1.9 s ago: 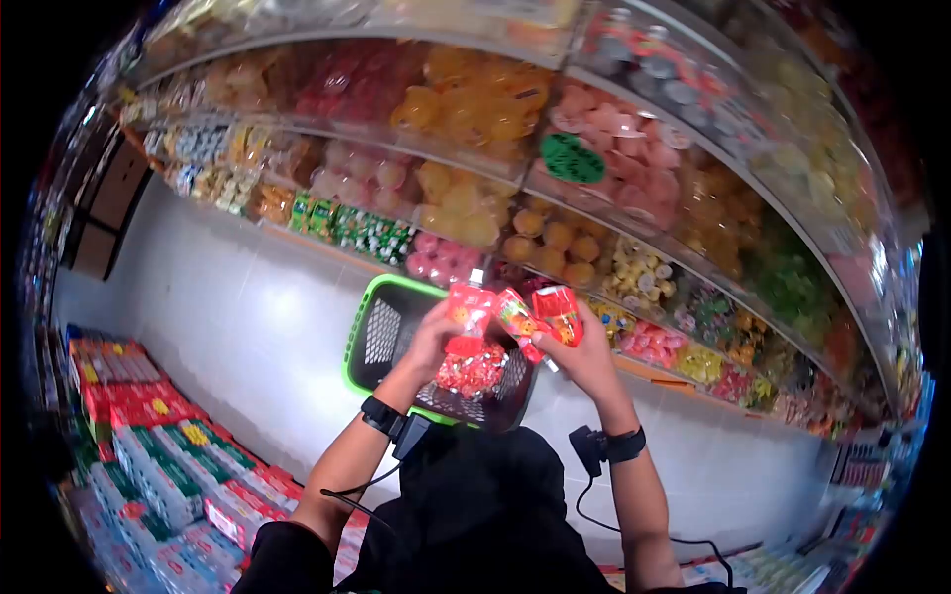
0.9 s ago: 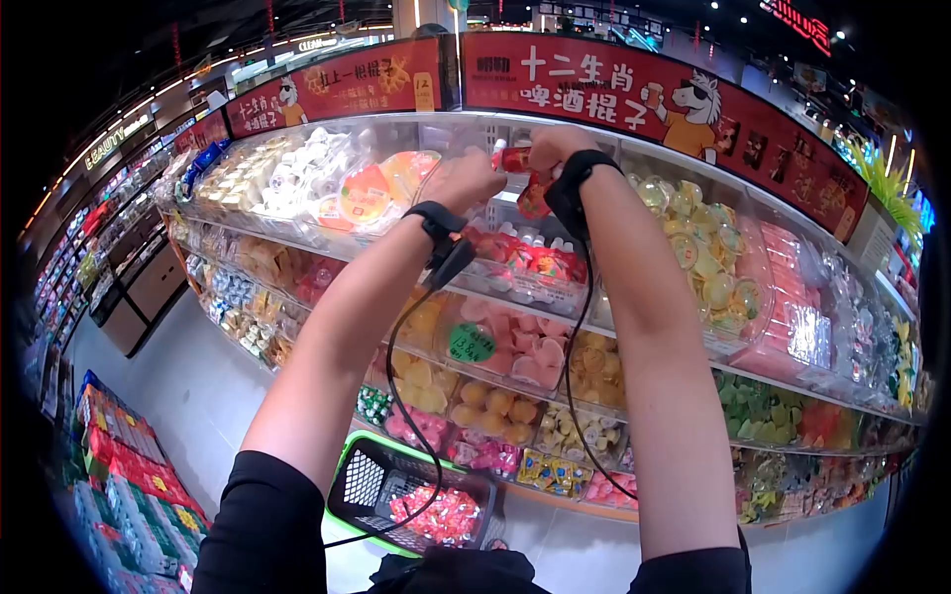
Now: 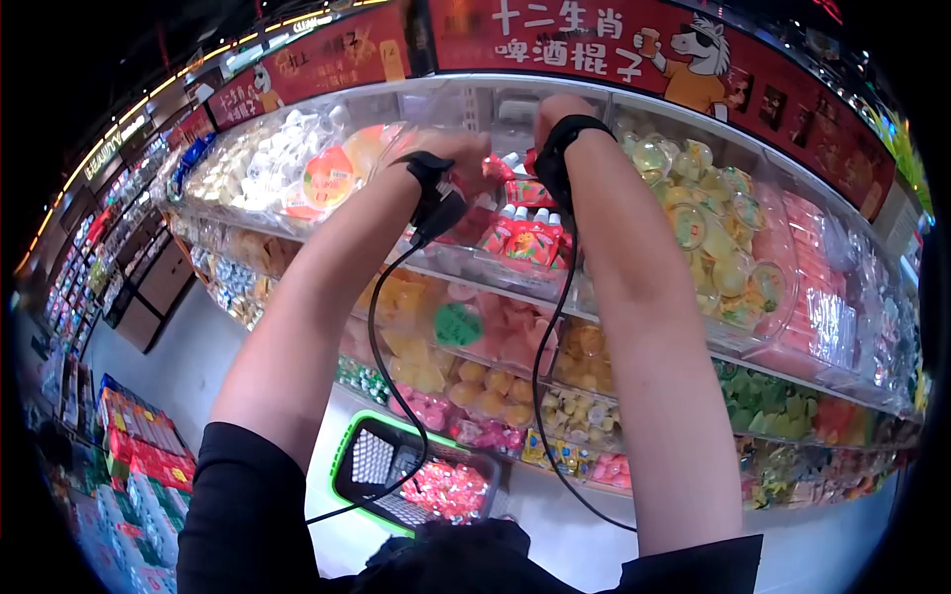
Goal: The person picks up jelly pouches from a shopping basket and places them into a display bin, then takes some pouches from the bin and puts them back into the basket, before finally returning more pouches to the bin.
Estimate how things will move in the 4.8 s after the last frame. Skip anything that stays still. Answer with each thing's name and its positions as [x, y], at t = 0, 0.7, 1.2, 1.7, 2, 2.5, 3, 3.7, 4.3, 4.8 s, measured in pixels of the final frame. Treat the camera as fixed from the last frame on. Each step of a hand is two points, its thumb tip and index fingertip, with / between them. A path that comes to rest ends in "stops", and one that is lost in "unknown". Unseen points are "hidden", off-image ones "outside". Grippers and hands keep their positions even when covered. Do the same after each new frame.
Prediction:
pair of red jelly pouches: [526, 181] [519, 169] [505, 158] [516, 177] [522, 177] [517, 171] [522, 175] [512, 179] [512, 181] hidden
left hand: [487, 186]/[471, 156] [483, 181]/[473, 170] [479, 187]/[475, 167] [475, 191]/[495, 174] [474, 188]/[496, 174] [473, 190]/[491, 176] [474, 194]/[478, 171] [470, 191]/[476, 175] [464, 192]/[488, 171] [473, 195]/[481, 178]
right hand: [541, 150]/[544, 136] [534, 161]/[535, 158] [524, 159]/[533, 156] [529, 154]/[529, 149] [531, 140]/[532, 131] [523, 147]/[528, 141] [532, 134]/[535, 134] [518, 184]/[533, 150] [517, 186]/[521, 162] [512, 180]/[515, 158]

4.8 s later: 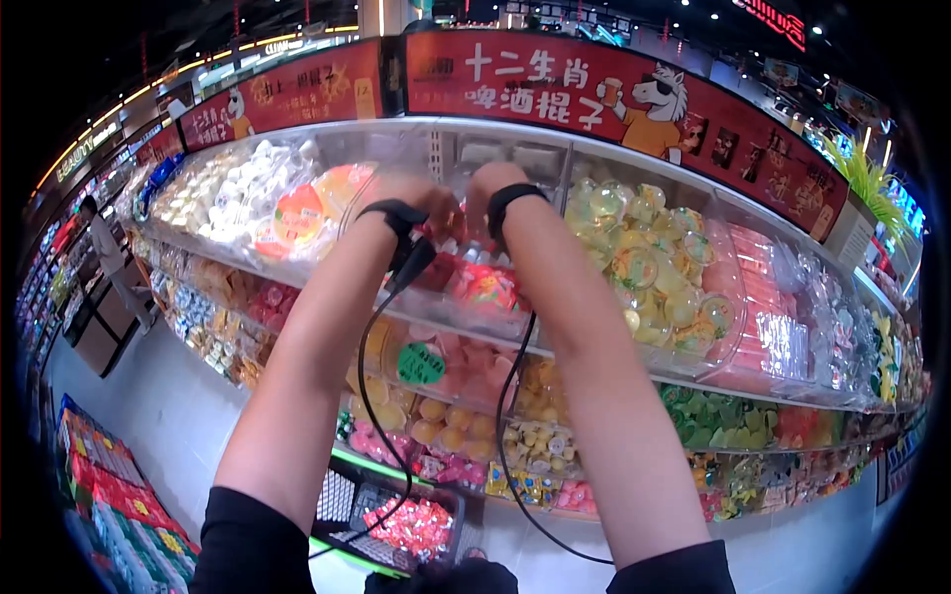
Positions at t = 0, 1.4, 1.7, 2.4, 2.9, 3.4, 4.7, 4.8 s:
red jelly pouch with white cap: hidden hidden hidden hidden [399, 513] [358, 496] [325, 482] [317, 459]
red jelly pouch with white cap: hidden hidden hidden hidden [417, 513] [382, 491] [424, 573] [472, 526]
left hand: [439, 238]/[446, 221] [361, 512]/[365, 506] [376, 524]/[372, 524] [406, 521]/[402, 515] [400, 518]/[396, 517] [365, 502]/[358, 488] [326, 440]/[341, 464] [311, 423]/[332, 437]
right hand: [477, 225]/[480, 203] [448, 517]/[446, 511] [434, 538]/[436, 536] [426, 513]/[416, 504] [422, 514]/[422, 508] [383, 485]/[380, 479] [425, 548]/[409, 559] [494, 493]/[453, 508]

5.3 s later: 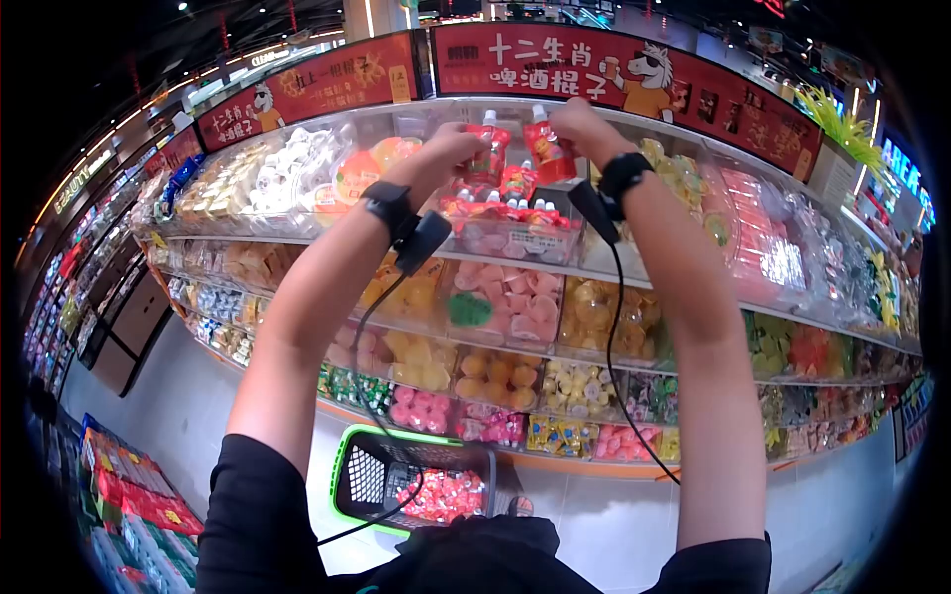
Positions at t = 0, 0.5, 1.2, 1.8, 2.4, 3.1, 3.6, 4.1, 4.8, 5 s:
red jelly pouch with white cap: [484, 153] [474, 172] [475, 181] [474, 180] [473, 183] hidden hidden hidden hidden hidden
red jelly pouch with white cap: [548, 150] [537, 171] [539, 183] [538, 183] [536, 184] hidden hidden hidden hidden hidden
red jelly pouch with white cap: hidden hidden hidden hidden hidden hidden hidden hidden [455, 513] [446, 496]
left hand: [485, 144]/[488, 144] [474, 154]/[484, 139] [479, 172]/[467, 164] [475, 166]/[476, 164] [473, 163]/[474, 161] [497, 215]/[493, 207] [437, 460]/[434, 460] [446, 508]/[447, 506] [453, 516]/[455, 507] [448, 502]/[446, 492]
right hand: [548, 125]/[552, 130] [537, 147]/[539, 149] [537, 186]/[544, 173] [536, 166]/[536, 170] [530, 176]/[544, 173] [530, 164]/[545, 176] [451, 460]/[459, 463] [454, 516]/[463, 515] [454, 503]/[453, 505] [451, 486]/[448, 488]

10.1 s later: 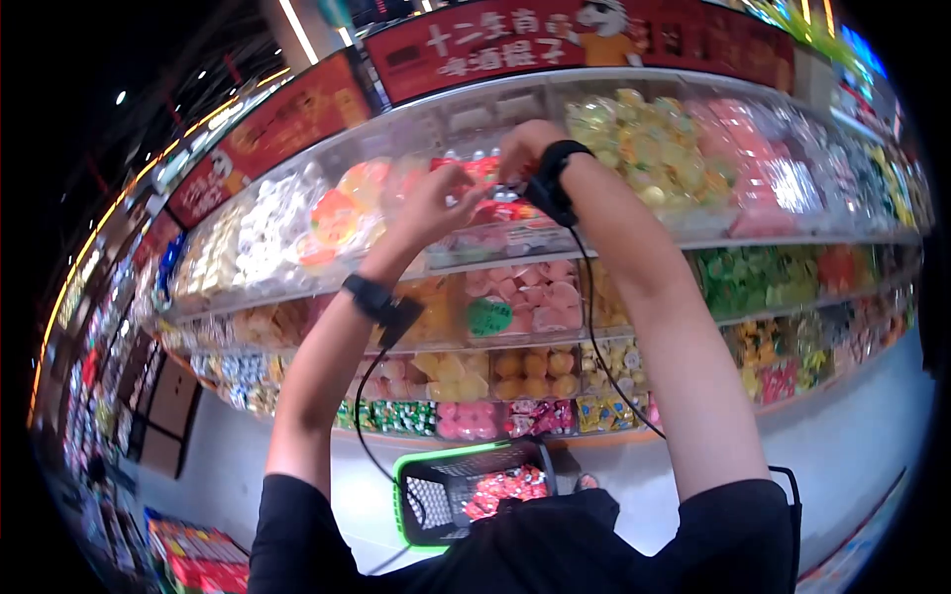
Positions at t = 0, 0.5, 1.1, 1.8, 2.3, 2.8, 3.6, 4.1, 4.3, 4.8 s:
left hand: [476, 195]/[469, 182] [477, 368]/[463, 359] [395, 470]/[382, 471] [441, 445]/[426, 439] [498, 419]/[485, 412] [516, 390]/[505, 385] [462, 444]/[453, 445] [418, 463]/[412, 466] [398, 466]/[393, 471] [422, 487]/[418, 489]
right hand: [512, 181]/[517, 176] [482, 323]/[477, 302] [841, 224]/[854, 203] unknown

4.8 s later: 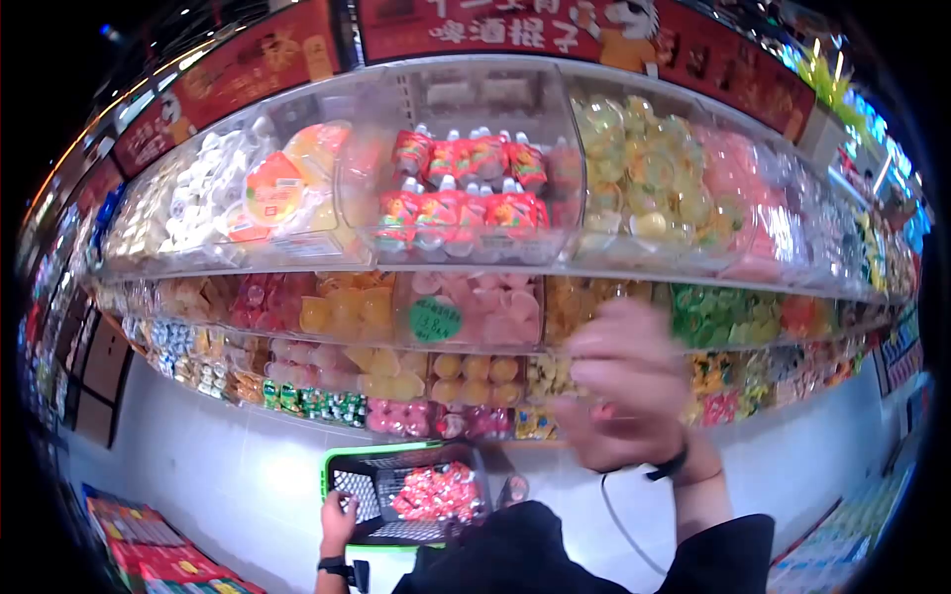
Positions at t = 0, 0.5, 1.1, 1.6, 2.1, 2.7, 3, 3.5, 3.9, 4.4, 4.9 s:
red jelly pouch with white cap: hidden hidden hidden hidden [453, 489] [429, 487] [408, 491] [451, 399] [450, 117] [430, 151] [442, 158]
left hand: [353, 498]/[348, 499] [350, 519]/[345, 520] [376, 520]/[377, 525] [427, 490]/[427, 490] [447, 495]/[446, 498] [419, 492]/[425, 491] [396, 481]/[401, 484] [424, 387]/[424, 400] [411, 114]/[404, 104] [412, 169]/[417, 151] [418, 172]/[424, 155]
right hand: [556, 398]/[586, 367] [805, 357]/[836, 345] [400, 424]/[388, 413] [440, 485]/[448, 484] [454, 490]/[460, 477] [424, 472]/[426, 488] [402, 475]/[406, 489] [457, 424]/[460, 406] [444, 120]/[445, 138] [442, 145]/[442, 144] [448, 133]/[446, 136]

